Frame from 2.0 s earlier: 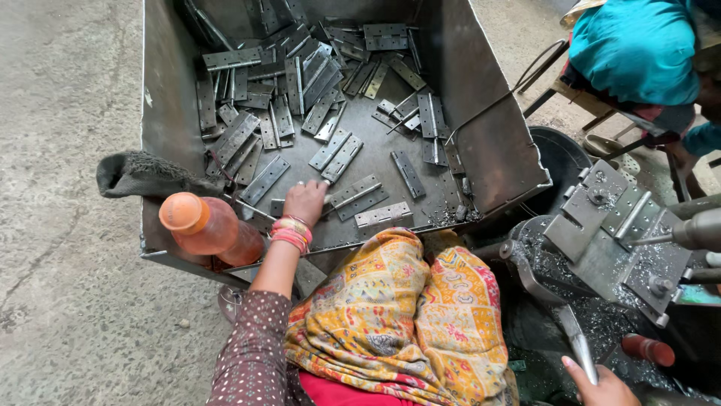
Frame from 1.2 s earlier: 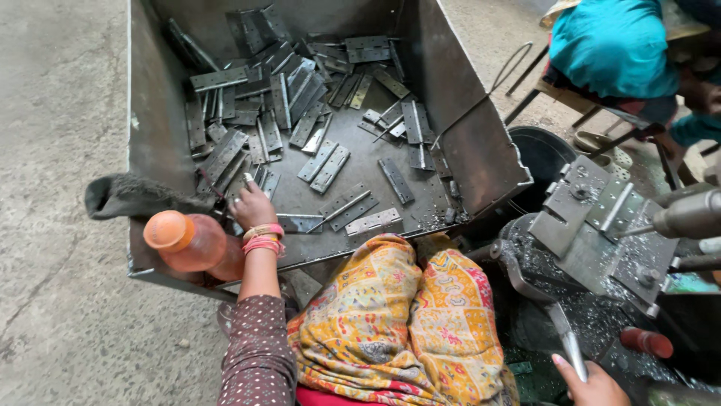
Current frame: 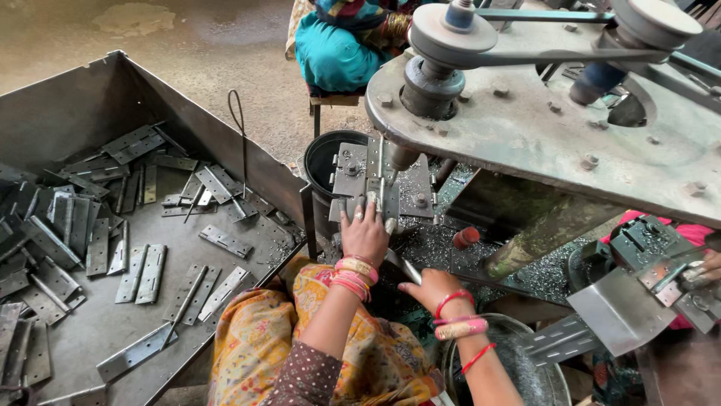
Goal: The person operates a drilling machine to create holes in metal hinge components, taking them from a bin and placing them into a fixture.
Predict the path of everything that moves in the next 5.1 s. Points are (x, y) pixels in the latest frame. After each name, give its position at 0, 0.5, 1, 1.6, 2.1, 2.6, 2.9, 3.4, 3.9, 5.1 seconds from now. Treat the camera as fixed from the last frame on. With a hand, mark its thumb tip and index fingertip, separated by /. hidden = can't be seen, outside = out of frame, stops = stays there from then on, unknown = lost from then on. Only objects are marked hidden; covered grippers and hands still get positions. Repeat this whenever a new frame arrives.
steel hinge: (382, 200) (379, 200) (381, 196) (379, 187) (381, 170) (381, 165) (379, 184) (380, 221) (364, 203) (381, 184)
left hand: (385, 224)/(377, 215) (379, 227)/(373, 218) (379, 226)/(375, 220) (377, 218)/(373, 204) (380, 211)/(378, 207) (375, 198)/(374, 193) (382, 216)/(376, 218) (386, 230)/(385, 225) (373, 228)/(354, 211) (377, 219)/(372, 208)
right hand: (402, 290)/(426, 291) (404, 294)/(424, 290) (404, 301)/(425, 297) (406, 306)/(426, 298) (403, 307)/(424, 301) (401, 309)/(421, 309) (411, 266)/(431, 255) (424, 253)/(449, 241) (422, 253)/(442, 244) (402, 312)/(420, 307)

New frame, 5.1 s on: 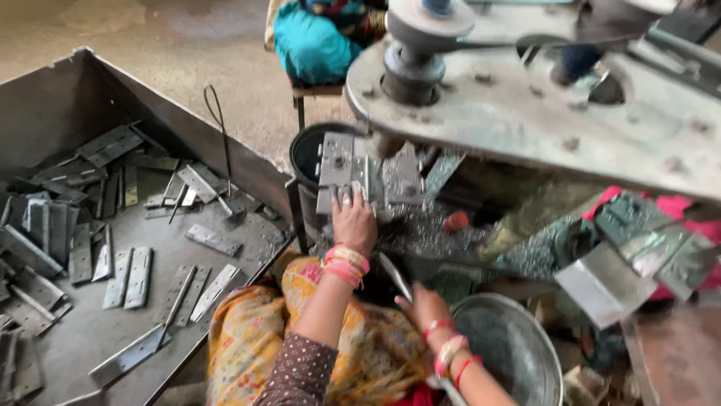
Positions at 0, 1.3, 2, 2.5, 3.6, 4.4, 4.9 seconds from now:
metal drill feed lever: (386, 264) (384, 258) (375, 241) (381, 236) (377, 253) stops
steel hinge: (367, 179) (364, 156) stops
left hand: (365, 215)/(360, 204) (353, 201)/(352, 194) (177, 313)/(164, 311) (452, 379)/(482, 362) (158, 289)/(130, 281) (153, 295)/(126, 287) (145, 299)/(132, 290)
right hand: (395, 306)/(413, 300) (393, 297)/(408, 287) (406, 266)/(412, 263) (411, 252)/(415, 250) (410, 284)/(436, 278) stops

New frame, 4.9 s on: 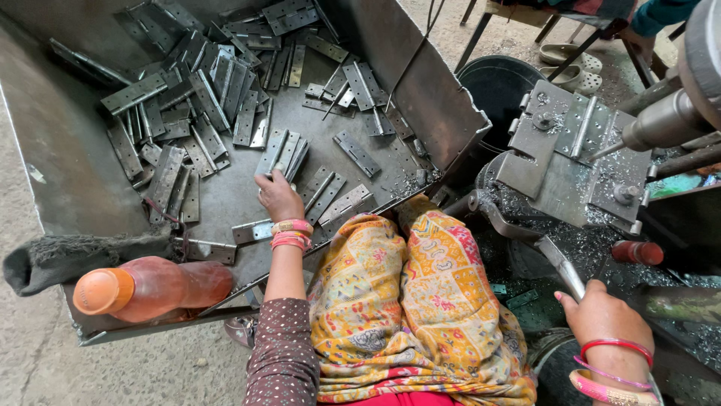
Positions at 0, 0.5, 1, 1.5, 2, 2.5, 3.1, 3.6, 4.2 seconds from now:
metal drill feed lever: (542, 244) (536, 242) (550, 259) (538, 251) (533, 251) (523, 253) (526, 252) (523, 253) (529, 255)
steel hinge: (293, 158) (389, 174) (593, 201) (579, 183) (576, 185) (572, 182) (575, 168) (585, 150) (593, 139)
left hand: (284, 183)/(278, 171) (359, 174)/(361, 169) (570, 250)/(576, 232) (543, 219)/(539, 201) (541, 215)/(538, 202) (534, 215)/(531, 197) (542, 198)/(539, 180) (546, 190)/(544, 181) (550, 167)/(546, 162)
right hand: (562, 295)/(594, 303) (548, 290)/(575, 293) (555, 286)/(573, 287) (536, 291)/(560, 293) (528, 297)/(560, 288) (522, 300)/(547, 296) (525, 297)/(550, 293) (517, 298)/(543, 297) (526, 292)/(553, 293)

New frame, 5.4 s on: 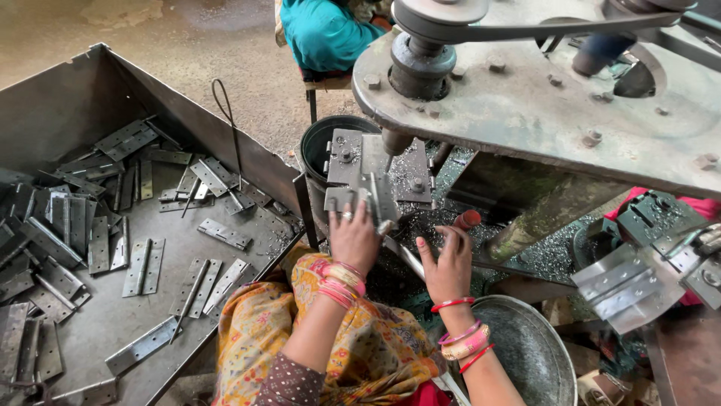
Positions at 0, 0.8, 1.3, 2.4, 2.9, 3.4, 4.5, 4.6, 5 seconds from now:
steel hinge: (376, 200) (380, 187) (377, 171) (378, 147) stops
steel hinge: (143, 346) (143, 346) (143, 346) (143, 346) (143, 346) (143, 346) (159, 336) (159, 325) (155, 310)
left hand: (385, 222)/(365, 205) (377, 215)/(374, 205) (376, 210)/(373, 203) (380, 189)/(380, 187) (222, 291)/(208, 276) (203, 301)/(204, 294) (165, 339)/(162, 321) (166, 329)/(160, 314) (159, 323)/(147, 314)
right hand: (419, 240)/(440, 229) (401, 298)/(425, 279) (404, 300)/(425, 289) (412, 299)/(431, 297) (422, 280)/(443, 286) (423, 280)/(442, 281) (425, 281)/(446, 284) (425, 280)/(447, 287) (422, 284)/(441, 286)

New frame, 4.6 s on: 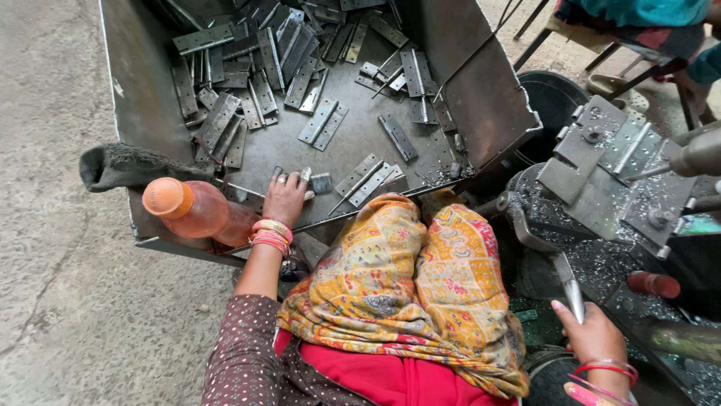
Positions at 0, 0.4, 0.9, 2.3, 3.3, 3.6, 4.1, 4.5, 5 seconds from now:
metal drill feed lever: (558, 258) (557, 254) (563, 262) (554, 270) (571, 260) (559, 268) (662, 294) stops
steel hinge: (310, 184) (309, 170) (544, 166) (600, 172) (614, 155) (618, 153) (605, 228) (627, 189) (582, 184)
left hand: (303, 189)/(305, 173) (299, 180)/(295, 167) (510, 170)/(518, 156) (573, 202)/(569, 186) (577, 184)/(575, 178) (578, 180)/(573, 179) (570, 244)/(583, 228) (624, 204)/(626, 197) (556, 203)/(566, 181)
right hand: (555, 303)/(570, 322) (548, 304)/(562, 317) (533, 299)/(552, 310) (519, 307)/(540, 314) (535, 292)/(559, 302) (520, 302)/(540, 311) (628, 272)/(663, 276) (621, 277)/(657, 282) (607, 273)/(635, 277)

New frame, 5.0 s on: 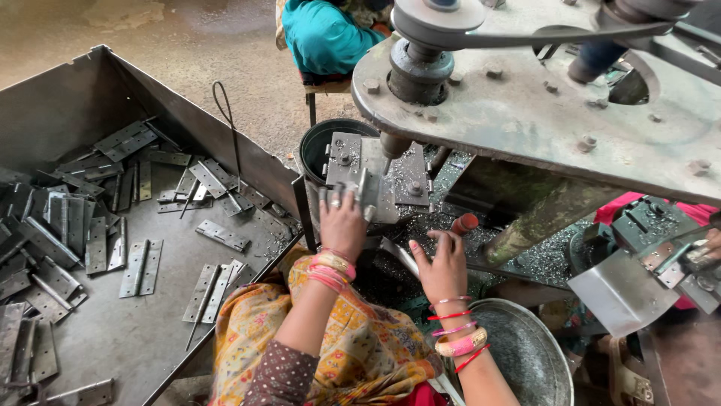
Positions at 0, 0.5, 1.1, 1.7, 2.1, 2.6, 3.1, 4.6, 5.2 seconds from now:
metal drill feed lever: (393, 248) (388, 258) (388, 257) (386, 261) (386, 246) (385, 254) (367, 242) (394, 249) (392, 251)
steel hinge: (362, 191) (375, 186) (372, 175) (374, 164) (374, 158) (378, 150) stops
steel hinge: (223, 236) (223, 236) (223, 236) (223, 236) (223, 236) (223, 236) (228, 226) (370, 204) (376, 185)
left hand: (359, 213)/(356, 193) (374, 212)/(370, 204) (373, 201)/(365, 190) (374, 198)/(371, 190) (372, 195)/(370, 187) (334, 212)/(336, 195) (228, 224)/(242, 216) (379, 232)/(356, 212) (379, 213)/(375, 200)
right hand: (412, 243)/(432, 233) (397, 285)/(423, 264) (397, 290)/(418, 282) (396, 297)/(417, 290) (400, 279)/(425, 283) (414, 289)/(435, 291) (413, 282)/(436, 287) (402, 285)/(423, 280) (404, 287)/(425, 284)

